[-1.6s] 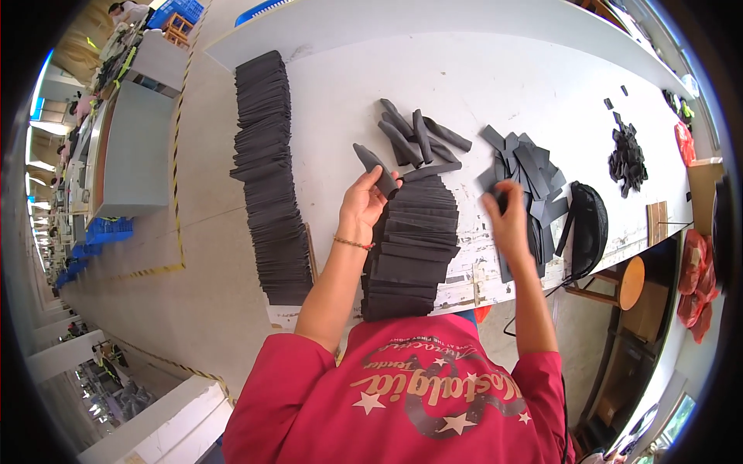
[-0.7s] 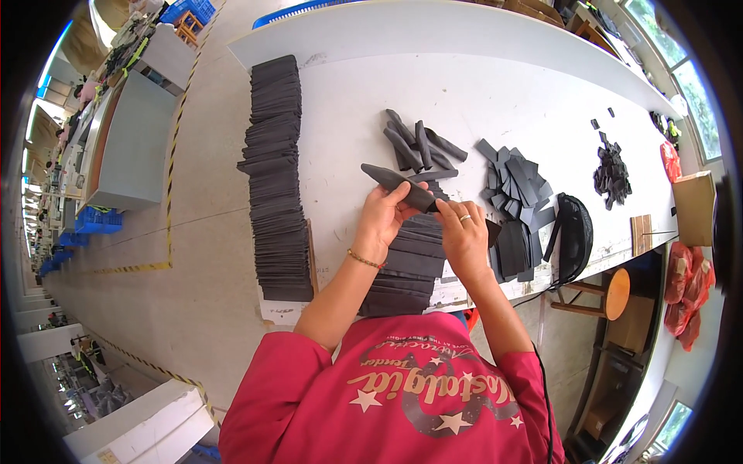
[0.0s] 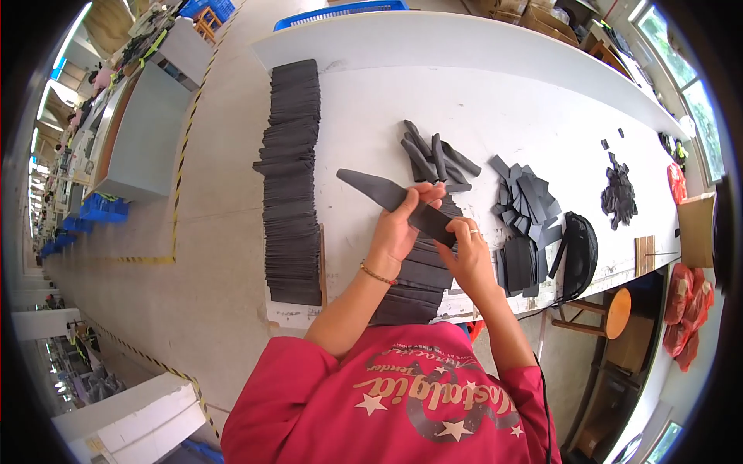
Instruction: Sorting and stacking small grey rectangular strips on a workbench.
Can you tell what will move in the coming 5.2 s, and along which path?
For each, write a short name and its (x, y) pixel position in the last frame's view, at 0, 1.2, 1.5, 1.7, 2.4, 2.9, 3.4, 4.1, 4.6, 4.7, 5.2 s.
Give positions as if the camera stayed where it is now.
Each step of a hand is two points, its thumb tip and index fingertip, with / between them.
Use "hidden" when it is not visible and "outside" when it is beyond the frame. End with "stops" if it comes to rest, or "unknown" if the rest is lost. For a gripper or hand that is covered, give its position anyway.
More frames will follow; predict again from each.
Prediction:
grey fabric sleeve: (381, 191) (394, 196) (395, 197) (392, 194) (400, 210) (407, 226) (420, 273) stops
grey fabric sleeve: (418, 159) (418, 159) (418, 159) (418, 159) (418, 159) (418, 159) (418, 159) (419, 161) (403, 159) (403, 167) (395, 187)
flat dark rectangular insert strip: hidden hidden hidden hidden hidden hidden hidden (526, 194) (522, 189) (508, 202) (453, 224)
left hand: (413, 188)/(429, 187) (403, 186)/(419, 179) (401, 184)/(418, 176) (397, 178)/(416, 168) (371, 192)/(381, 189) (364, 198)/(375, 193) (397, 247)/(396, 241) (416, 161)/(412, 168) (400, 163)/(401, 164) (397, 170)/(399, 169) (397, 187)/(399, 188)
right hand: (440, 240)/(448, 225) (435, 227)/(441, 223) (434, 226)/(440, 222) (435, 213)/(438, 216) (440, 228)/(450, 224) (443, 237)/(450, 236) (448, 272)/(453, 274) (523, 206)/(529, 201) (524, 196)/(531, 183) (496, 199)/(511, 188) (452, 237)/(455, 215)

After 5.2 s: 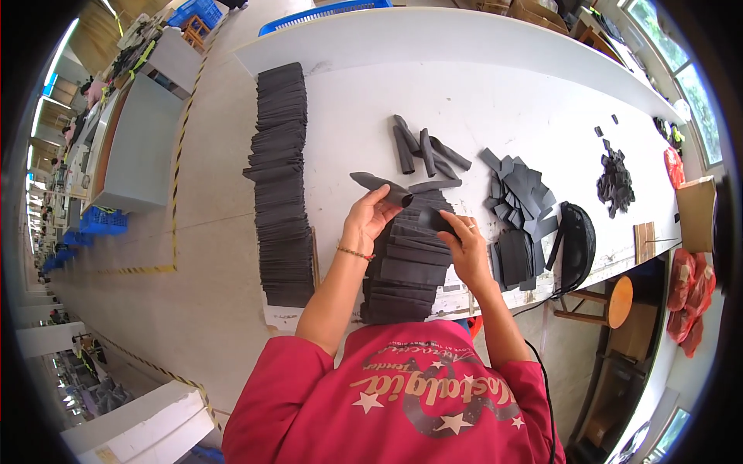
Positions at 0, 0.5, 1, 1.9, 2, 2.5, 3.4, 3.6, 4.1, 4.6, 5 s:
grey fabric sleeve: (383, 188) (394, 196) (384, 190) (360, 195) (359, 194) (365, 195) (360, 202) (359, 202) (360, 199) (354, 199) (323, 186)
flat dark rectangular insert strip: (442, 223) (447, 222) (431, 216) (409, 218) (410, 220) hidden hidden hidden hidden hidden hidden
left hand: (386, 187)/(388, 188) (396, 190)/(405, 191) (405, 197)/(407, 186) (395, 193)/(414, 191) (391, 189)/(410, 186) (381, 182)/(404, 178) (395, 197)/(415, 195) (395, 197)/(414, 194) (389, 188)/(415, 184) (371, 186)/(394, 176) (328, 172)/(348, 161)
right hand: (442, 235)/(444, 213) (443, 228)/(442, 214) (430, 230)/(435, 200) (415, 233)/(419, 226) (423, 237)/(424, 230) (433, 235)/(436, 231) (424, 231)/(425, 227) (423, 230)/(423, 226) (409, 228)/(415, 225) (420, 206)/(431, 193) (433, 242)/(435, 224)

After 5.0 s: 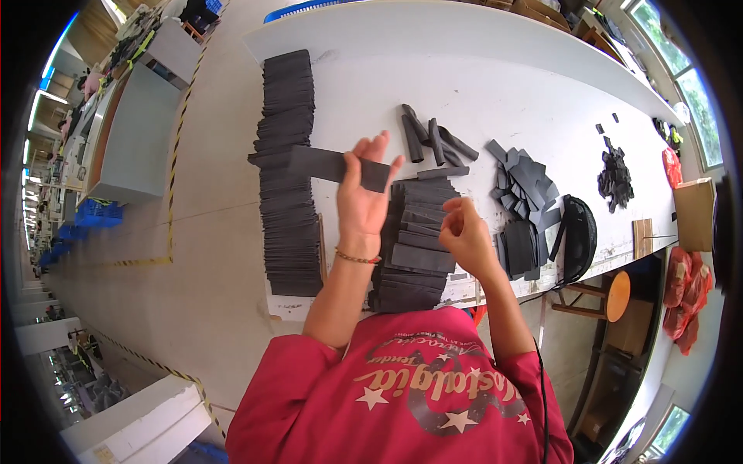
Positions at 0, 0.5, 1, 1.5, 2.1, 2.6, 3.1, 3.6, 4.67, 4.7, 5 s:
grey fabric sleeve: (339, 168) (376, 185) (375, 193) (423, 251) (424, 258) stops
grey fabric sleeve: (412, 138) (412, 138) (412, 138) (412, 138) (412, 138) (405, 142) (389, 159) (401, 170) (394, 175) stops
flat dark rectangular insert strip: hidden hidden hidden hidden hidden (518, 183) (514, 185) (452, 209) (440, 209) stops
left hand: (343, 156)/(364, 145) (343, 177)/(356, 168) (340, 182)/(349, 174) (392, 237)/(397, 239) (377, 209)/(379, 210) (409, 150)/(396, 150) (388, 162)/(387, 165) (405, 166)/(407, 166) (428, 180)/(443, 179) (428, 179)/(443, 178) (419, 173)/(436, 174)
right hand: (445, 228)/(447, 210) (422, 206)/(428, 200) (424, 217)/(429, 211) (453, 257)/(454, 260) (450, 269)/(456, 263) (521, 195)/(524, 191) (521, 190)/(523, 182) (445, 218)/(452, 193) (434, 215)/(439, 202) (431, 214)/(437, 201) (442, 225)/(448, 215)

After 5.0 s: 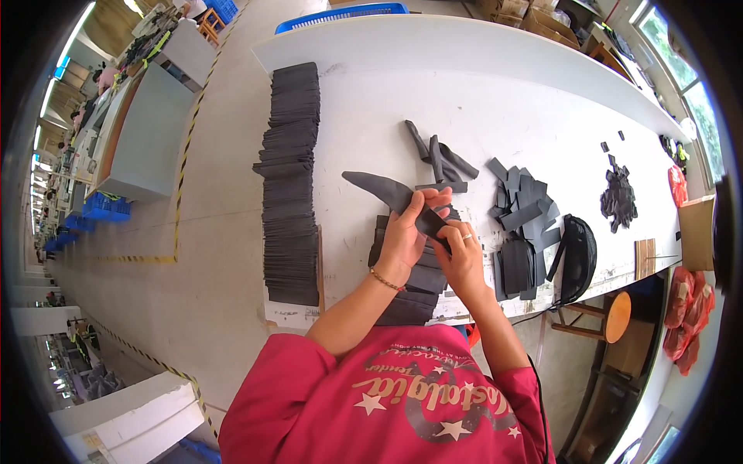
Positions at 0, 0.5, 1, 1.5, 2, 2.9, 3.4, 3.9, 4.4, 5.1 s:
grey fabric sleeve: (388, 193) (393, 199) (397, 195) (393, 196) (391, 198) (393, 200) (387, 203) (398, 210) (410, 208) (417, 243)
left hand: (415, 192)/(433, 193) (411, 188)/(427, 186) (400, 178)/(418, 174) (406, 188)/(425, 184) (404, 190)/(425, 185) (398, 188)/(416, 185) (355, 175)/(372, 164) (362, 175)/(377, 166) (380, 193)/(383, 193) (387, 230)/(390, 227)
right hand: (436, 243)/(442, 234) (444, 248)/(448, 239) (442, 235)/(448, 230) (437, 230)/(441, 228) (435, 229)/(438, 225) (428, 236)/(431, 233) (425, 231)/(432, 226) (430, 213)/(432, 214) (446, 231)/(459, 209) (447, 258)/(448, 251)

